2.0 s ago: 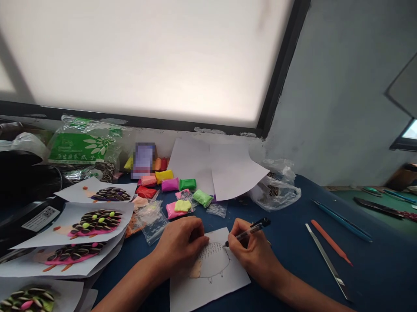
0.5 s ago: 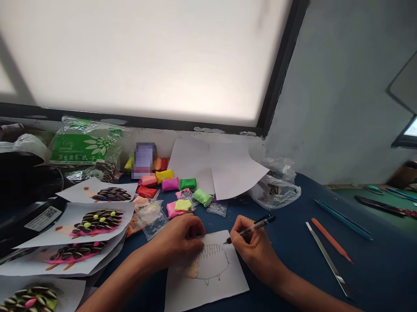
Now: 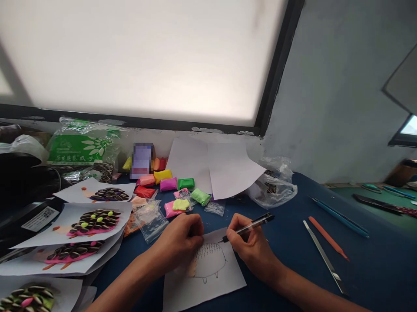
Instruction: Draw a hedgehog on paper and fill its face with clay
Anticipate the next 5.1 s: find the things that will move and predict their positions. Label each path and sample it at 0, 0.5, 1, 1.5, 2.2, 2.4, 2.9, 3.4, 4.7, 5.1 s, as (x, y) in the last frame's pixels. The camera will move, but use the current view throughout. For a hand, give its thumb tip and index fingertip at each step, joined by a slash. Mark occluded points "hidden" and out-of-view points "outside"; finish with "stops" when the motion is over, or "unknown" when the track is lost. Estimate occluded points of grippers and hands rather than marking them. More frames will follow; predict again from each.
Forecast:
black pen: (247, 229) (248, 230) (242, 232) (244, 231) (230, 230) (230, 230) (228, 230) (227, 232) (231, 229) (230, 230)
white paper with hedgehog pen sketch: (203, 270) (204, 245) (203, 244) stops
left hand: (197, 240)/(199, 238) (202, 217)/(209, 221) (199, 221)/(205, 222) (197, 221)/(200, 223) stops
right hand: (226, 229)/(233, 239) (225, 228)/(233, 237) (221, 230)/(229, 240) (222, 228)/(230, 240) (210, 228)/(215, 239) stops

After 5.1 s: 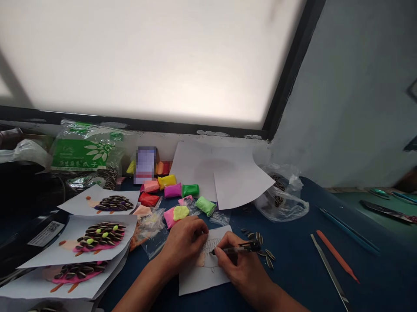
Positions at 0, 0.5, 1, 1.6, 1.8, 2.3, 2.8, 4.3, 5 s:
black pen: (236, 249) (236, 250) (236, 249) (242, 246) (243, 246) (245, 246) (245, 247) (238, 249) (241, 248)
right hand: (217, 248)/(221, 258) (217, 249)/(221, 258) (218, 247)/(223, 257) (223, 242)/(229, 253) (223, 243)/(228, 253) (225, 241)/(229, 253) (225, 241)/(229, 255) (219, 247)/(222, 257) (222, 245)/(227, 256)

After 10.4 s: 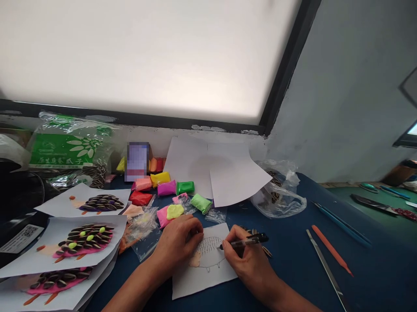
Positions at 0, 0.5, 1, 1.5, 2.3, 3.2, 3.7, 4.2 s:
right hand: (224, 241)/(229, 251) (226, 235)/(233, 247) (225, 237)/(232, 249) (225, 238)/(232, 249) (228, 237)/(234, 248) stops

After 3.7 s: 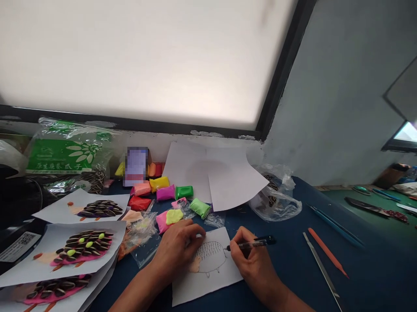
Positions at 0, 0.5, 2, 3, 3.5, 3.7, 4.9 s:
black pen: (250, 244) (247, 243) (232, 255) (230, 257) (236, 255) (234, 255) (237, 253)
right hand: (229, 240)/(236, 251) (227, 239)/(234, 251) (209, 254)/(216, 266) (209, 256)/(214, 266) (214, 253)/(219, 263) (213, 253)/(219, 263) (216, 250)/(221, 262)

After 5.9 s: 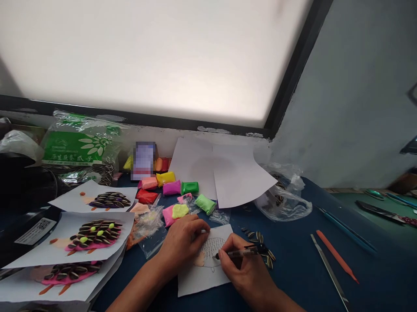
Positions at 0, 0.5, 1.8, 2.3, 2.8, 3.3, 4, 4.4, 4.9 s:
black pen: (240, 252) (243, 248) (245, 247) (245, 248) (247, 246) stops
right hand: (219, 250)/(225, 260) (222, 246)/(227, 258) (226, 243)/(230, 255) (225, 245)/(229, 255) (227, 244)/(232, 255) stops

